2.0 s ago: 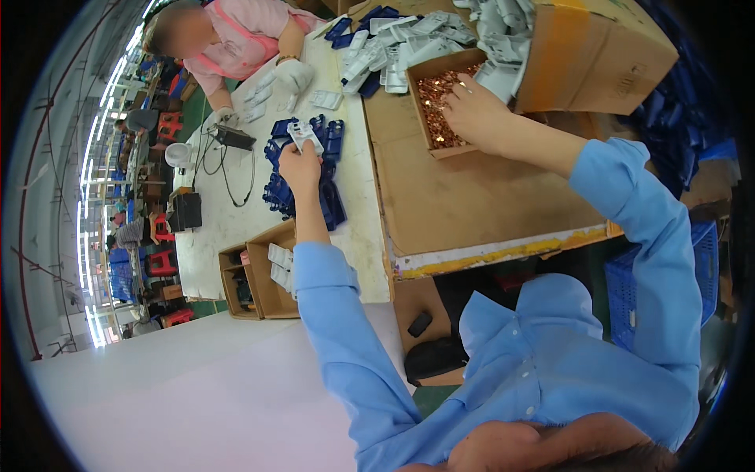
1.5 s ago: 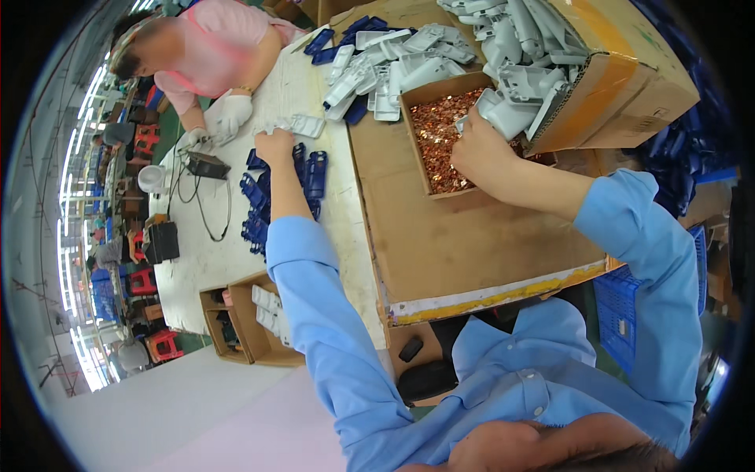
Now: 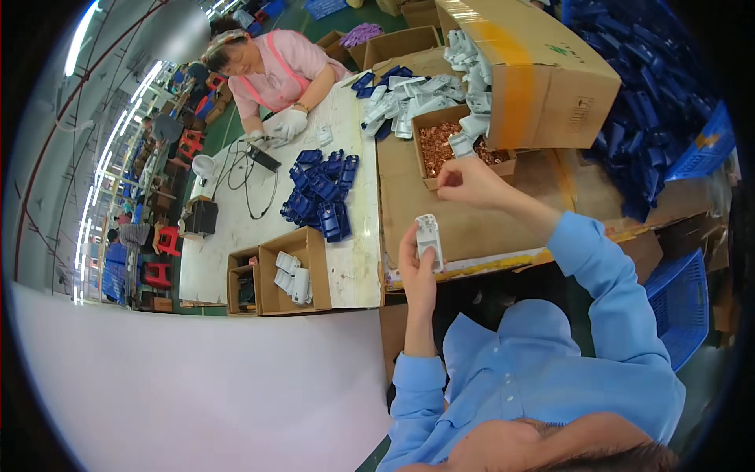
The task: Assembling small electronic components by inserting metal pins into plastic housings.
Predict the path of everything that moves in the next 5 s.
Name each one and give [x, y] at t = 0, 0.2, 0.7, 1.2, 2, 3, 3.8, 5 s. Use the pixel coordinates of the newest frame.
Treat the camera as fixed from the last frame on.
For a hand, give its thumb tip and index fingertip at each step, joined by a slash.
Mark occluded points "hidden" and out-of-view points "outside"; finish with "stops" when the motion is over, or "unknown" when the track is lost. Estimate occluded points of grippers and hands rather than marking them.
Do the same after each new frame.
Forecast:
white plastic housing: [428, 241] [453, 260] [478, 283] [476, 284] [477, 283] [487, 287] [474, 280] [445, 246]
small copper pin: hidden hidden [502, 270] [492, 279] [478, 274] hidden hidden hidden
left hand: [431, 250]/[416, 224] [453, 266]/[436, 238] [484, 283]/[472, 261] [478, 285]/[472, 265] [477, 290]/[476, 273] [484, 283]/[488, 274] [477, 279]/[480, 271] [449, 245]/[451, 241]
right hand: [443, 194]/[448, 190] [472, 228]/[478, 222] [510, 268]/[513, 261] [497, 279]/[497, 274] [484, 275]/[491, 264] [493, 278]/[501, 268] [485, 274]/[488, 262] [454, 241]/[456, 228]

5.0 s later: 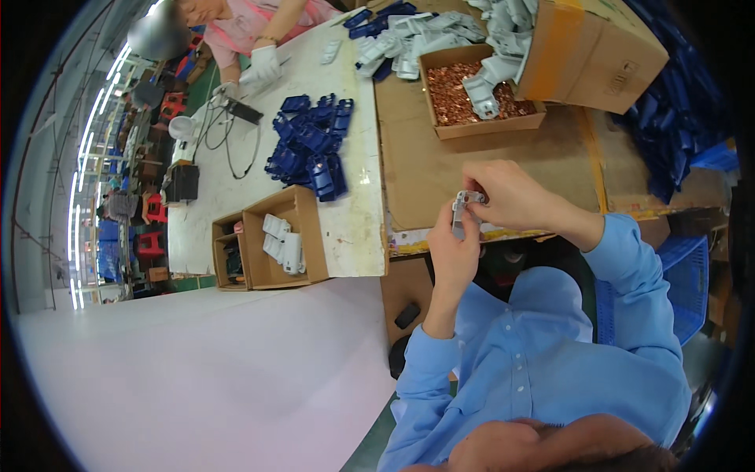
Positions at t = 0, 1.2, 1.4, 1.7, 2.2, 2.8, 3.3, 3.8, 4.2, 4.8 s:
white plastic housing: [464, 210] [333, 68] stops
white plastic housing: [481, 98] [478, 83] [452, 87] [430, 164] [514, 259] [512, 280] [504, 299] [490, 272] [473, 253] [460, 250]
left hand: [467, 209]/[470, 203] [340, 74]/[323, 73] [384, 108]/[369, 97] [456, 173]/[427, 140] [511, 264]/[506, 246] [505, 269]/[512, 267] [503, 290]/[504, 288] [483, 257]/[489, 250] [461, 233]/[472, 228] [449, 227]/[460, 222]
right hand: [475, 205]/[478, 190] [475, 112]/[458, 94] [471, 102]/[454, 81] [438, 168]/[424, 146] [467, 97]/[463, 90] [455, 96]/[458, 88] [453, 94]/[454, 91] [510, 194]/[509, 193] [540, 213]/[540, 211] [542, 215]/[538, 210]

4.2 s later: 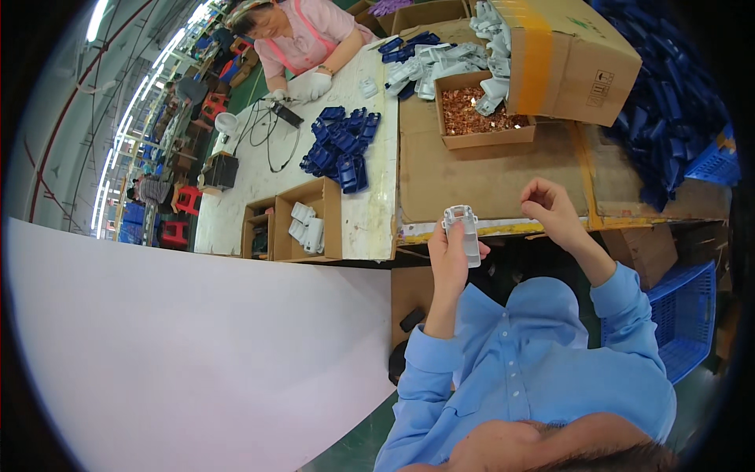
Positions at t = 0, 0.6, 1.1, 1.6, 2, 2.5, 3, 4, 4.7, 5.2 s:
white plastic housing: [462, 234] [451, 228] [452, 222] [466, 219] [474, 221] [478, 223] [482, 224] [482, 223] [477, 213] [428, 165]
small copper pin: hidden [524, 218] [522, 216] [482, 207] [471, 206] hidden hidden hidden hidden hidden
left hand: [455, 219]/[465, 217] [444, 212]/[455, 210] [442, 211]/[454, 204] [451, 215]/[470, 200] [466, 224]/[475, 196] [472, 221]/[483, 204] [475, 214]/[487, 209] [482, 216]/[487, 211] [480, 210]/[483, 204] [419, 172]/[415, 172]
right hand: [524, 206]/[524, 204] [526, 207]/[522, 203] [526, 207]/[525, 206] [490, 209]/[490, 206] [478, 213]/[479, 210] [482, 210]/[492, 190] [487, 209]/[495, 198] [490, 209]/[493, 199] [486, 204]/[489, 195] [446, 154]/[452, 140]

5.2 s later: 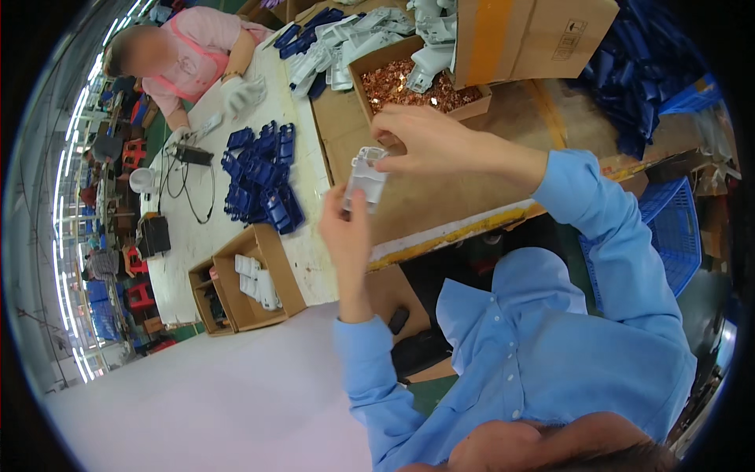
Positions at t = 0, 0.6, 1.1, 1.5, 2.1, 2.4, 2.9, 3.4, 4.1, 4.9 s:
white plastic housing: [366, 179] [274, 112] [268, 101] [268, 101] [268, 101] [268, 101] [268, 101] hidden hidden hidden
white plastic housing: [422, 76] [392, 86] [369, 96] [368, 195] [467, 288] [435, 290] [419, 278] [461, 273] [472, 281] [502, 274]
small copper pin: hidden hidden hidden hidden hidden hidden hidden [499, 241] [491, 269] hidden
left hand: [357, 190]/[353, 189] [274, 115]/[272, 120] [302, 124]/[278, 115] [373, 192]/[372, 183] [472, 286]/[460, 277] [442, 287]/[434, 279] [421, 273]/[416, 259] [467, 269]/[461, 252] [475, 280]/[469, 260] [508, 279]/[501, 260]
right hand: [386, 163]/[389, 141] [426, 101]/[420, 89] [382, 99]/[378, 81] [358, 108]/[363, 102] [392, 100]/[399, 95] [396, 92]/[403, 94] [408, 158]/[416, 150] [504, 239]/[504, 235] [499, 270]/[494, 263] [512, 276]/[513, 271]

